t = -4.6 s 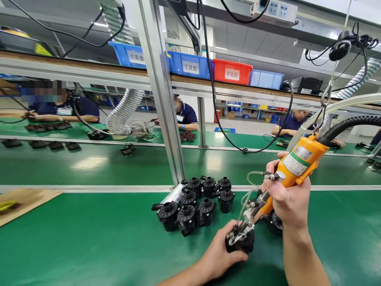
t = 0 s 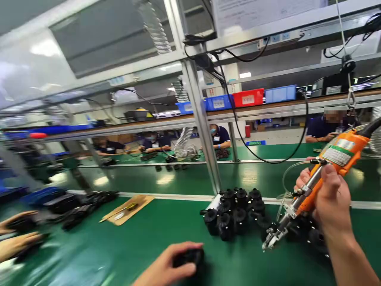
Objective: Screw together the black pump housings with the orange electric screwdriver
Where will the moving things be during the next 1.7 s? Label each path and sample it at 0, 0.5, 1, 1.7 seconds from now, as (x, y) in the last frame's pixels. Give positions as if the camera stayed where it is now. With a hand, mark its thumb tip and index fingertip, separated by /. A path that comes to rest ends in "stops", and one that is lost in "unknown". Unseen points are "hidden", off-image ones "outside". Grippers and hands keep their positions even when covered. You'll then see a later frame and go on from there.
orange electric screwdriver: (326, 168) (327, 170) (304, 171) (302, 173)
black pump housing: (190, 261) (267, 246) (265, 246) (265, 249)
left hand: (195, 264)/(198, 247) (275, 254)/(273, 236) (277, 256)/(274, 239) (278, 274)/(273, 237)
right hand: (323, 166)/(313, 171) (296, 183)/(301, 169) (280, 184)/(286, 174) (278, 183)/(288, 173)

